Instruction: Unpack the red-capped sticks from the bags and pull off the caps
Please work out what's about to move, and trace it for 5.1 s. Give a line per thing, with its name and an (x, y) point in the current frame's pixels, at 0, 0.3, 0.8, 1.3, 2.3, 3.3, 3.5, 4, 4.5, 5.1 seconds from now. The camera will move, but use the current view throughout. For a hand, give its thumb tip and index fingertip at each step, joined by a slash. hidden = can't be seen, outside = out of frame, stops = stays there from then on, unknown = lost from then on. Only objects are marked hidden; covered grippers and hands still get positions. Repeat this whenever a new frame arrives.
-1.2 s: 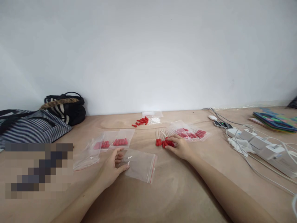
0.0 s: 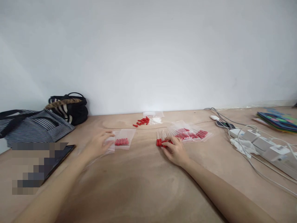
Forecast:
empty clear zip bag: (98, 149) (91, 153) stops
clear zip bag of red-capped sticks: (124, 139) (125, 137) (143, 143) (144, 148) (145, 149) (150, 157) (151, 162) (152, 163) (151, 164) (150, 164)
left hand: (112, 141)/(115, 137) (124, 146)/(129, 146) (145, 153)/(146, 156) (149, 160)/(145, 164) (150, 157)/(148, 163) (145, 164)/(149, 156) (145, 172)/(149, 158) (147, 171)/(151, 156) (145, 172)/(150, 158) (144, 172)/(149, 158)
right hand: (164, 147)/(162, 145) (164, 147)/(162, 146) (163, 151)/(161, 151) (159, 159)/(156, 160) (156, 159)/(156, 164) (161, 159)/(158, 160) (162, 164)/(158, 156) (163, 165)/(156, 155) (162, 178)/(155, 162) (159, 178)/(159, 167)

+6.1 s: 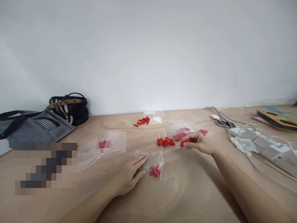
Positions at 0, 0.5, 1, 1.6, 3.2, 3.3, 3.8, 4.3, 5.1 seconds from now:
clear zip bag of red-capped sticks: (150, 165) (150, 163) (149, 164) (147, 164) (139, 166) (140, 165) (141, 165) (143, 165) (150, 162)
pair of red-capped sticks: (180, 145) (173, 123) (154, 137) (149, 141) (139, 133) (140, 134) (145, 139) (152, 139) (154, 139)
pair of red-capped sticks: hidden hidden hidden hidden hidden hidden hidden (151, 167) (159, 156)
left hand: (144, 172)/(148, 158) (144, 173)/(148, 159) (143, 174)/(147, 160) (140, 174)/(145, 159) (137, 131)/(136, 129) unknown
right hand: (182, 146)/(180, 143) (174, 122)/(174, 121) (154, 143)/(152, 142) (164, 155)/(162, 152) (152, 176)/(148, 169) (153, 174)/(150, 170) (154, 174)/(154, 170) (156, 173)/(157, 171) (160, 158)/(162, 159)

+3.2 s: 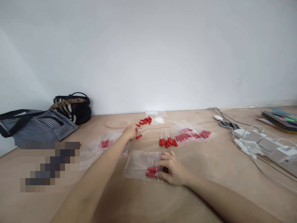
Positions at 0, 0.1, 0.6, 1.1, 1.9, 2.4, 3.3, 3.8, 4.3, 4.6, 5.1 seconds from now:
clear zip bag of red-capped sticks: (142, 165) (142, 164) (144, 165) (146, 165) (153, 162) (153, 163) (147, 167) (147, 166) (146, 165) (145, 166) (147, 165)
pair of red-capped sticks: (142, 133) (142, 133) (147, 138) (155, 139) stops
pair of red-capped sticks: hidden hidden hidden (154, 167) (162, 156) (164, 155) (148, 137) (150, 140) stops
red-capped stick: hidden hidden hidden hidden (151, 174) (151, 174) (151, 174) (151, 174) (151, 174) (148, 175) (168, 154)
right hand: (155, 176)/(151, 169) (155, 174)/(153, 170) (157, 174)/(156, 171) (159, 173)/(160, 171) (163, 159)/(164, 159) (166, 157)/(167, 154) (148, 144)/(147, 144) (162, 156)/(161, 157) (157, 178)/(155, 172) (155, 179)/(153, 177) (173, 148)/(173, 150)

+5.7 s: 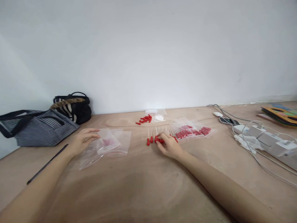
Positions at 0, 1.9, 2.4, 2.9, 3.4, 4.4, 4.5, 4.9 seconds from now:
clear zip bag of red-capped sticks: (106, 141) hidden (122, 131) stops
clear zip bag of red-capped sticks: (110, 140) (129, 141) (147, 169) (150, 167) (150, 166) (145, 173) (146, 173) (143, 176)
left hand: (99, 137)/(100, 139) (116, 132)/(117, 131) (128, 166)/(128, 159) (120, 146)/(121, 139) (160, 178)/(161, 158) (160, 160)/(160, 161) (160, 159)/(158, 162) (157, 157)/(158, 164)
right hand: (159, 143)/(158, 142) (158, 151)/(155, 145) (165, 169)/(160, 173) (169, 162)/(167, 168) (167, 160)/(161, 158) (158, 164)/(162, 170) stops

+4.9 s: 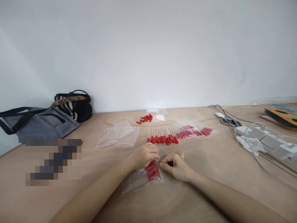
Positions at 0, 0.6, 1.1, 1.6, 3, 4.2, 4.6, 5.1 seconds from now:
clear zip bag of red-capped sticks: (143, 176) (144, 177) (146, 176) (148, 176) (149, 171) stops
pair of red-capped sticks: hidden hidden hidden hidden (154, 174) (168, 128) (144, 135) (143, 139)
left hand: (157, 157)/(157, 164) (156, 157)/(160, 164) (160, 159)/(162, 164) (159, 157)/(161, 164) (144, 184)/(148, 160) (142, 180)/(146, 162) stops
right hand: (159, 164)/(163, 172) (164, 166)/(162, 171) (164, 163)/(165, 170) (164, 162)/(165, 168) (162, 181)/(163, 171) (172, 131)/(175, 130) (143, 141)/(141, 141) (144, 144)/(146, 144)

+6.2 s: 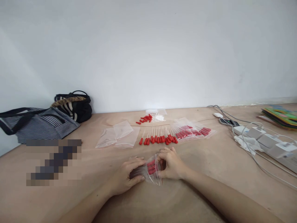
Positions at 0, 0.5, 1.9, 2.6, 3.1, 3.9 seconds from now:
small bunch of red-capped sticks: (151, 168) (152, 168) (154, 131) (144, 141) stops
red-capped stick: hidden hidden (149, 167) (149, 167) (149, 167) (164, 153)
right hand: (157, 176)/(159, 167) (158, 176)/(160, 168) (154, 133)/(153, 132) (146, 145)/(141, 144) (165, 161)/(165, 159) (169, 148)/(170, 149)

